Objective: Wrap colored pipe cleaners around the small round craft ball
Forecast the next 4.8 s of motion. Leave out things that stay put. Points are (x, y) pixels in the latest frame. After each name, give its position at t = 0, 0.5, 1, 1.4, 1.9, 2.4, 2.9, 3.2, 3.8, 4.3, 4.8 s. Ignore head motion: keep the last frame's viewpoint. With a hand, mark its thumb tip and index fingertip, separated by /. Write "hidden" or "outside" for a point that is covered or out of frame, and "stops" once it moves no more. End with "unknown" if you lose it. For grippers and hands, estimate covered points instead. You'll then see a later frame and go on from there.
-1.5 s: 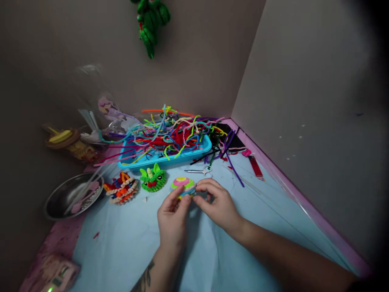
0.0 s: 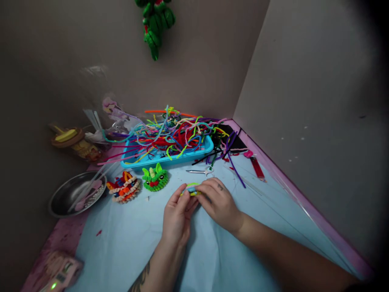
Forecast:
multicolored pipe cleaner ball: (193, 190) (191, 191) (190, 188) (185, 187) (183, 189) (188, 189) (188, 185) (189, 184) (190, 194) (193, 194) (194, 197)
left hand: (190, 192)/(185, 185) (193, 194)/(187, 185) (188, 192)/(183, 185) (187, 192)/(182, 190) (189, 193)/(180, 191) (180, 191)/(178, 188) (186, 192)/(173, 179) (194, 195)/(179, 179) (189, 200)/(185, 178) (194, 202)/(186, 178) (186, 195)/(187, 181)
right hand: (201, 194)/(193, 190) (201, 195)/(198, 198) (204, 188)/(203, 191) (196, 192)/(195, 192) (194, 196)/(194, 198) (206, 185)/(201, 188) (198, 190)/(200, 176) (198, 193)/(201, 173) (202, 192)/(203, 176) (204, 190)/(206, 179) (205, 184)/(204, 179)

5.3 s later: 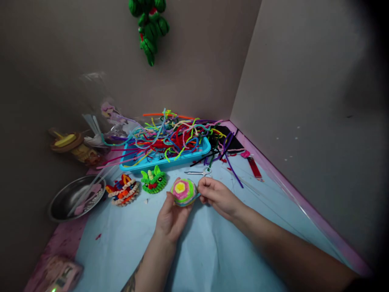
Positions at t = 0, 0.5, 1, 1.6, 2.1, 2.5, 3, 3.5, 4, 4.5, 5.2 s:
multicolored pipe cleaner ball: (184, 192) (187, 193) (186, 193) (187, 194) (191, 194) (197, 188) (193, 193) (194, 192) (192, 195) (195, 191) (197, 200)
left hand: (173, 188)/(179, 180) (181, 191)/(178, 181) (180, 190)/(178, 182) (184, 192)/(178, 181) (185, 190)/(184, 184) (198, 202)/(187, 183) (194, 201)/(192, 188) (196, 204)/(191, 186) (194, 203)/(191, 188) (192, 202)/(190, 188) (198, 208)/(194, 183)
right hand: (197, 188)/(201, 192) (198, 188)/(201, 192) (198, 194)/(200, 200) (197, 188)/(200, 194) (199, 186)/(204, 183) (206, 182)/(209, 178) (199, 187)/(204, 184) (200, 186)/(203, 184) (199, 190)/(202, 185) (202, 186)/(204, 183) (199, 190)/(204, 185)

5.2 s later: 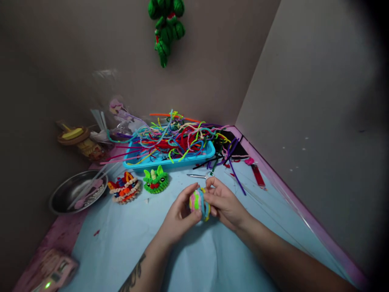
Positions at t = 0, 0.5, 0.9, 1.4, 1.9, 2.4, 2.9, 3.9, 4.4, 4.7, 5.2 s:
multicolored pipe cleaner ball: (200, 204) (199, 207) (194, 201) (195, 199) (196, 195) (197, 203) (197, 203) (196, 201) (199, 210) (201, 209) (203, 207)
left hand: (201, 212)/(197, 186) (206, 216)/(196, 201) (200, 208)/(195, 207) (199, 212)/(197, 208) (192, 204)/(192, 203) (193, 202)/(194, 206) (194, 206)/(197, 209) (194, 203)/(193, 208) (194, 203)/(195, 207) (200, 211)/(199, 210) (197, 205)/(197, 211)
right hand: (203, 193)/(208, 188) (204, 195)/(206, 196) (203, 200)/(201, 195) (207, 199)/(201, 192) (199, 199)/(197, 201) (201, 199)/(199, 199) (197, 203)/(200, 194) (198, 203)/(207, 192) (201, 206)/(204, 195) (201, 204)/(205, 192) (201, 203)/(205, 191)

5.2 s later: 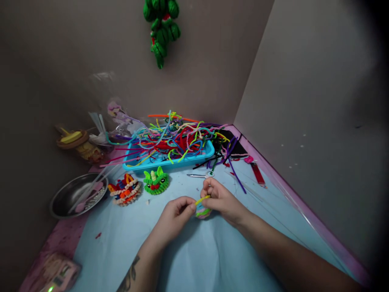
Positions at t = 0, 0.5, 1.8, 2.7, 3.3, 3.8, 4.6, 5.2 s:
multicolored pipe cleaner ball: (203, 207) (199, 206) (200, 209) (199, 215) (199, 210) (197, 209) stops
left hand: (198, 205)/(198, 212) (192, 201)/(193, 206) (195, 204)/(193, 200) (197, 209)/(188, 203) stops
right hand: (202, 203)/(205, 191) (200, 209)/(197, 196) (199, 203)/(200, 201) (195, 207)/(201, 209) (197, 203)/(202, 207) (199, 204)/(202, 206) stops

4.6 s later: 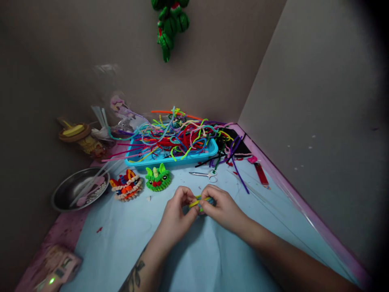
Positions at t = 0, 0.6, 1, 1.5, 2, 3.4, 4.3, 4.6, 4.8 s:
left hand: (199, 206)/(193, 201) (200, 205)/(191, 199) (204, 207)/(191, 198) (205, 206)/(192, 199) (201, 203)/(189, 195) (193, 204)/(189, 199) (198, 205)/(193, 198) (196, 200)/(196, 198) (197, 200)/(196, 208)

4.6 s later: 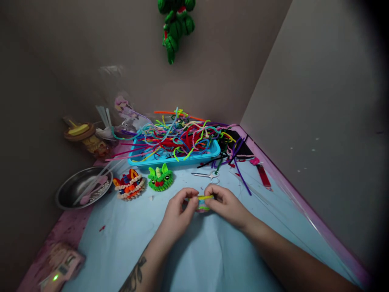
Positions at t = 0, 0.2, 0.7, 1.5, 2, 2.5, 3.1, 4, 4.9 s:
left hand: (199, 200)/(199, 198) (200, 201)/(199, 208) (200, 202)/(200, 209) (202, 203)/(201, 210) (207, 203)/(203, 208) (201, 203)/(203, 208) (204, 204)/(202, 209) (208, 208)/(200, 211) (201, 202)/(196, 199)
right hand: (205, 201)/(208, 201) (205, 200)/(207, 201) (206, 202)/(210, 204) (208, 205)/(209, 205) (209, 205)/(212, 204) (205, 206)/(210, 206) (204, 203)/(203, 199) (204, 206)/(205, 203) (205, 203)/(202, 190)

